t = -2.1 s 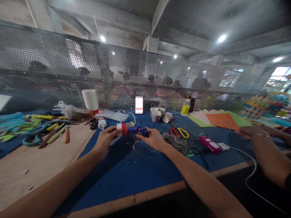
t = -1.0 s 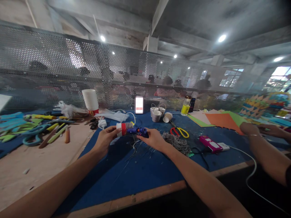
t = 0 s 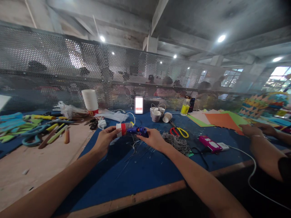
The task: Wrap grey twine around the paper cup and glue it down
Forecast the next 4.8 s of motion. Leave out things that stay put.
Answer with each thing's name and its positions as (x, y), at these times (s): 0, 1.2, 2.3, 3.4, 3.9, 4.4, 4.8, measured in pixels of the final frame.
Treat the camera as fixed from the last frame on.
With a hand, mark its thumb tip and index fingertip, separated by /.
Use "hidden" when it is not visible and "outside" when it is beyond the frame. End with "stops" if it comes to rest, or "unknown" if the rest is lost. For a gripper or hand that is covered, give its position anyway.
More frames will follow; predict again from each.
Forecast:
red and white paper cup wrapped in twine: (124, 129) (126, 130) (127, 129) (128, 130) (129, 130) (134, 136) (135, 138)
blue hot glue gun: (139, 131) (147, 124) (152, 129) hidden hidden hidden hidden
left hand: (123, 129)/(122, 128) (125, 130)/(123, 129) (125, 129)/(124, 128) (127, 130)/(125, 129) (128, 130)/(127, 130) (134, 136)/(133, 136) (135, 138)/(134, 137)
right hand: (137, 136)/(140, 134) (146, 128)/(150, 123) (136, 139)/(136, 135) (142, 130)/(141, 125) (139, 131)/(140, 133) stops

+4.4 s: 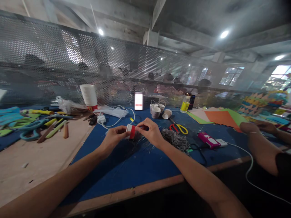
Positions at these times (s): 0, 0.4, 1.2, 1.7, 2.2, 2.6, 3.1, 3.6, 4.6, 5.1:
loose length of grey twine: (138, 140) (140, 140) (143, 140) (144, 140) (145, 141) stops
right hand: (136, 128)/(137, 129) (137, 128)/(139, 128) (139, 127)/(140, 127) (139, 126)/(141, 127) (139, 126)/(141, 127) (139, 126)/(141, 128) (139, 126)/(141, 128) (139, 127)/(141, 128) (139, 127)/(140, 128) (142, 123)/(141, 125)

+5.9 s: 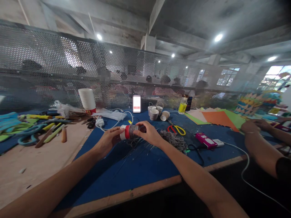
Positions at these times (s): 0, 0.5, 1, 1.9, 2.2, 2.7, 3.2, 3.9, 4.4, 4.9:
red and white paper cup wrapped in twine: (129, 132) (131, 140) (126, 130) (125, 126) (125, 126) (124, 127) (122, 126) stops
blue hot glue gun: hidden (155, 129) (152, 128) (147, 126) (147, 122) (141, 123) (137, 127) stops
loose length of grey twine: (136, 142) (142, 144) (134, 140) stops
left hand: (126, 129)/(126, 130) (129, 135)/(127, 136) (125, 129)/(125, 130) (123, 128)/(122, 127) (123, 128)/(122, 126) stops
right hand: (134, 132)/(136, 126) (140, 136)/(131, 132) (135, 132)/(135, 133) (148, 130)/(151, 128) (149, 126)/(150, 122) (138, 127)/(141, 128) (134, 134)/(140, 134) stops

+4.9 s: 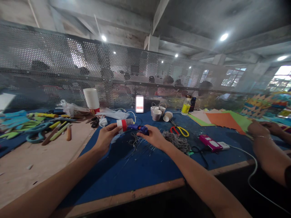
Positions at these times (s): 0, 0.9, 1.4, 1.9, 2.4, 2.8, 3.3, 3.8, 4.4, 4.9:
red and white paper cup wrapped in twine: (125, 125) (124, 124) (124, 124) (126, 126) (127, 126) (126, 126) (126, 126) (128, 128) (130, 129) (131, 131)
blue hot glue gun: (140, 129) (139, 130) (139, 129) (140, 128) (141, 128) (141, 128) (142, 126) (148, 123) (148, 125) hidden
left hand: (124, 126)/(123, 125) (123, 127)/(122, 124) (123, 126)/(122, 125) (125, 127)/(124, 126) (126, 128)/(126, 126) (126, 128)/(125, 126) (125, 127)/(124, 126) (125, 129)/(125, 127) (128, 129)/(128, 128) (129, 130)/(129, 130)
right hand: (137, 135)/(143, 135) (136, 135)/(145, 136) (137, 135)/(145, 136) (137, 133)/(143, 134) (138, 133)/(144, 134) (138, 133)/(145, 134) (139, 132)/(143, 132) (151, 128)/(152, 123) (149, 127)/(146, 123) (140, 129)/(142, 130)

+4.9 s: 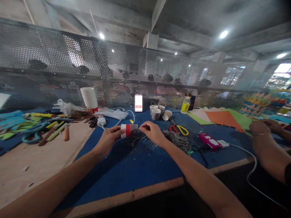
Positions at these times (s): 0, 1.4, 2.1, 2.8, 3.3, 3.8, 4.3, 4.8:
red and white paper cup wrapped in twine: (130, 131) (135, 139) stops
loose length of grey twine: (138, 138) (145, 143) (146, 143) stops
left hand: (128, 129)/(127, 129) (134, 137)/(134, 137) (134, 137)/(134, 138) (134, 137)/(134, 136) stops

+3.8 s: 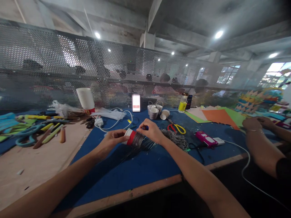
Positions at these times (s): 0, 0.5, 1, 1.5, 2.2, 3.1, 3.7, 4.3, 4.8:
red and white paper cup wrapped in twine: (133, 138) (133, 138) (133, 138) (133, 133) (128, 129) (133, 138) (131, 136) (130, 135) (125, 129)
loose length of grey twine: (145, 143) (145, 143) (145, 143) (144, 138) (135, 141) (143, 144) (142, 142) (140, 140) (134, 140)
left hand: (131, 137)/(132, 136) (131, 137)/(132, 136) (131, 136)/(132, 135) (128, 133)/(130, 130) (124, 128)/(124, 128) (129, 136)/(129, 137) (128, 134)/(128, 136) (128, 134)/(128, 135) (124, 128)/(123, 129)
right hand: (137, 130)/(140, 131) (137, 130)/(140, 131) (137, 130)/(139, 131) (141, 122)/(141, 124) (134, 133)/(136, 124) (138, 130)/(137, 130) (139, 130)/(136, 129) (139, 131)/(139, 132) (136, 134)/(135, 135)

